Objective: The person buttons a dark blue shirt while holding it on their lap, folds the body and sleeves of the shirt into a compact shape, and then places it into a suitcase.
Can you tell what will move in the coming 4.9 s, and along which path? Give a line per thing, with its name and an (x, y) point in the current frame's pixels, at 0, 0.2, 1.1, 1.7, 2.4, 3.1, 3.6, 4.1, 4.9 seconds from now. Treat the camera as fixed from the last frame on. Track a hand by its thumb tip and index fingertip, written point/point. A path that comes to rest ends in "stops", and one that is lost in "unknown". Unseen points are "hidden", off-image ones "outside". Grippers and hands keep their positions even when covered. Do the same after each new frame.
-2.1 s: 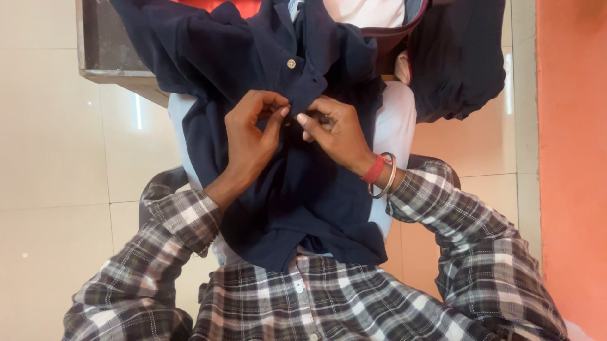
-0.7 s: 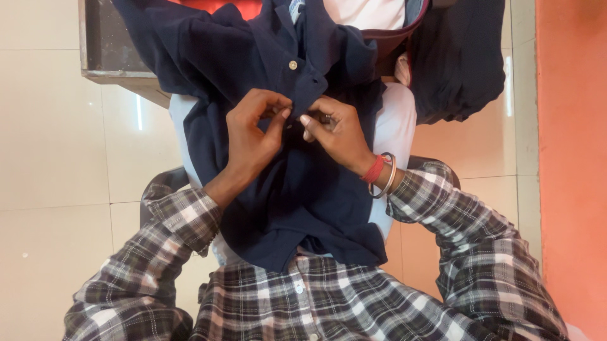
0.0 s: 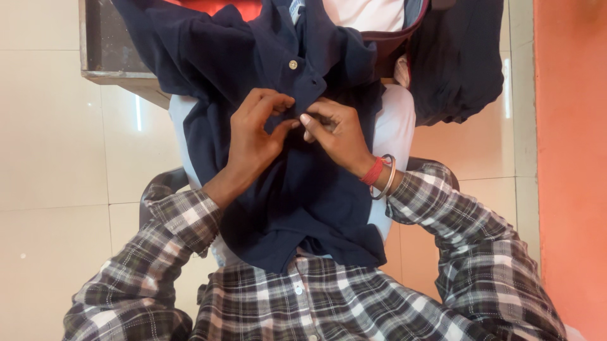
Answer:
left hand: (296, 119)/(291, 100) (294, 117)/(291, 100) (290, 116)/(291, 108) (291, 114)/(282, 108) (289, 118)/(286, 115) (303, 138)/(298, 134) (291, 103)/(283, 95) (288, 111)/(293, 93) (295, 111)/(295, 100)
right hand: (304, 118)/(299, 117) (304, 117)/(300, 116) (298, 120)/(307, 122) (298, 119)/(306, 119) (298, 122)/(305, 121) (309, 104)/(311, 102) (304, 115)/(302, 105) (306, 109)/(310, 89) (304, 111)/(317, 83)

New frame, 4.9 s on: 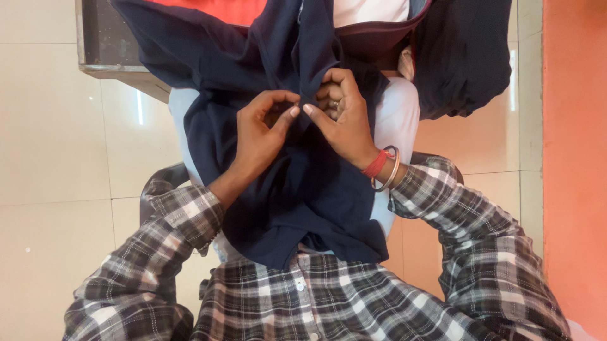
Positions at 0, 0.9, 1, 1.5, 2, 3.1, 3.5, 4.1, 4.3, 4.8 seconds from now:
left hand: (297, 107)/(297, 96) (301, 116)/(301, 103) (301, 118)/(301, 105) (299, 110)/(299, 100) (300, 111)/(299, 103) (297, 110)/(288, 94) (294, 107)/(285, 92) (284, 106)/(285, 98) (287, 109)/(288, 103) (290, 113)/(292, 109)
right hand: (306, 108)/(320, 79) (309, 108)/(318, 83) (310, 109)/(319, 85) (306, 110)/(318, 79) (307, 109)/(316, 82) (303, 118)/(304, 80) (304, 117)/(305, 82) (306, 107)/(307, 93) (300, 114)/(302, 107) (299, 118)/(301, 116)

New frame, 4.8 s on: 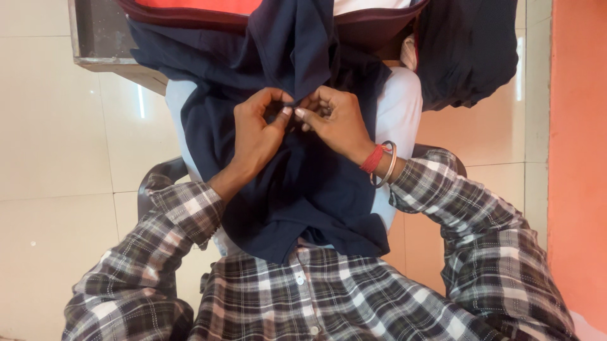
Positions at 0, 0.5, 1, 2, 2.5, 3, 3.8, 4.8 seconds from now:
left hand: (289, 105)/(291, 101) (297, 106)/(294, 101) (291, 103)/(292, 105) (290, 100)/(291, 100) (288, 100)/(291, 99) (287, 106)/(272, 82) (299, 125)/(295, 97) (228, 84)/(225, 71)
right hand: (298, 110)/(300, 108) (299, 109)/(304, 110) (298, 111)/(308, 113) (297, 110)/(304, 108) (297, 110)/(302, 106) (295, 113)/(299, 112) (306, 88)/(315, 75) (337, 77)/(384, 21)

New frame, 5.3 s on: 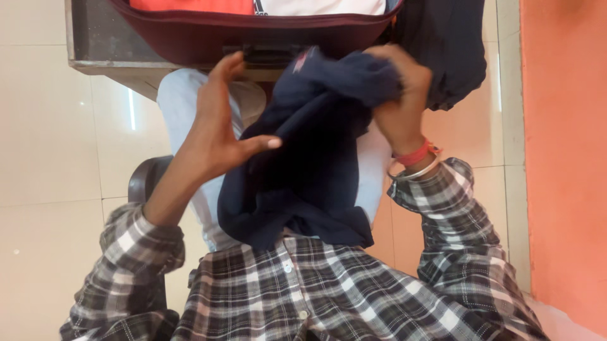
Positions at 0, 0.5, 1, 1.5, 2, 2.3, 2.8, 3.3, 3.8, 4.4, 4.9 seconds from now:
dark blue polo shirt: (303, 152) (324, 117) (312, 40) (304, 179) (299, 187) (294, 170) (294, 152) (291, 155) (297, 154) (298, 155) (306, 153)
left hand: (274, 143)/(234, 61) (228, 97)/(229, 90) (149, 196)/(149, 164) (205, 287)/(217, 246) (195, 86)/(167, 58) (131, 54)/(128, 57) (170, 73)/(154, 55) (210, 216)/(216, 206) (247, 245)/(244, 232) (208, 184)/(209, 169) (324, 94)/(326, 62)
right hand: (364, 70)/(364, 57) (474, 47)/(487, 24) (521, 81)/(544, 31) (442, 264)/(411, 234) (367, 81)/(389, 52) (411, 48)/(413, 47) (420, 69)/(432, 46) (362, 196)/(353, 171) (351, 193)/(345, 169) (399, 206)/(387, 186) (403, 58)/(421, 34)

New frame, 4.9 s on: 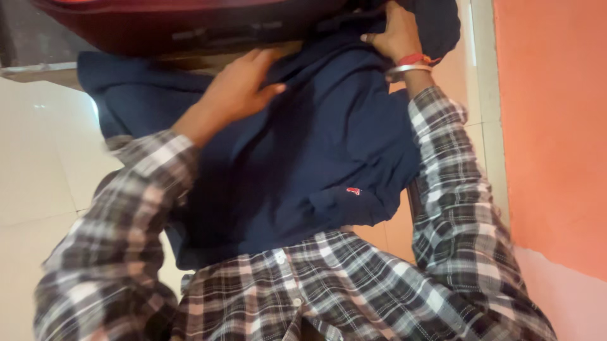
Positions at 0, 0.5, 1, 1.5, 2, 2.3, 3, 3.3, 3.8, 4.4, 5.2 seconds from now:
dark blue polo shirt: (275, 152) (277, 153) (277, 154) (272, 152) (259, 145) (257, 161) (255, 161) (260, 161) (266, 158) (257, 155) (264, 176)
left hand: (281, 89)/(277, 53) (311, 51)/(304, 49) (303, 57)/(303, 48) (304, 64)/(302, 54) (276, 182)/(277, 170) (180, 104)/(166, 81) (115, 81)/(115, 72) (101, 78)/(98, 77) (118, 88)/(112, 71) (85, 86)/(68, 74) (75, 150)/(63, 130)
right hand: (367, 35)/(382, 6) (357, 85)/(362, 63) (364, 78)/(369, 63) (376, 78)/(373, 62) (352, 132)/(348, 107) (345, 89)/(356, 72) (337, 83)/(346, 70) (351, 60)/(358, 53) (353, 39)/(359, 34) (339, 54)/(346, 41) (369, 91)/(374, 79)

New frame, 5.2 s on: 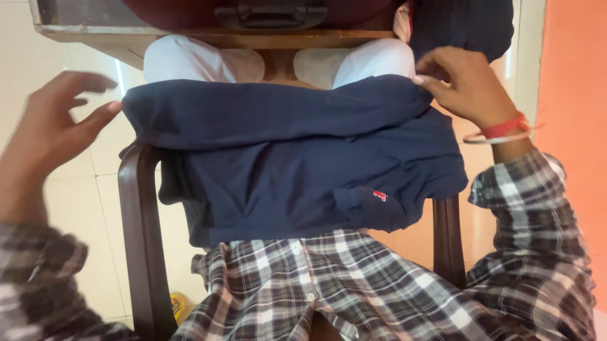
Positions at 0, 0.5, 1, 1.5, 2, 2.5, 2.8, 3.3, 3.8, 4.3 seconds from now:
dark blue polo shirt: (294, 156) (292, 141) (291, 98) (290, 101) (292, 96) (301, 100) (300, 98) (311, 92) (307, 89) (313, 91)
left hand: (117, 104)/(106, 83) (112, 55)/(105, 55) (110, 9)/(109, 6) (215, 82)/(213, 41) (217, 189)/(211, 152) (257, 195)/(255, 168) (352, 167)/(350, 116) (356, 162)/(369, 120) (356, 169)/(355, 152) (360, 162)/(355, 140)
right hand: (418, 81)/(425, 70) (412, 58)/(420, 53) (419, 4)/outside (370, 73)/(373, 28) (391, 183)/(384, 135) (412, 169)/(402, 168) (418, 165)/(412, 163) (428, 143)/(425, 127) (417, 163)/(421, 136) (441, 143)/(447, 138)

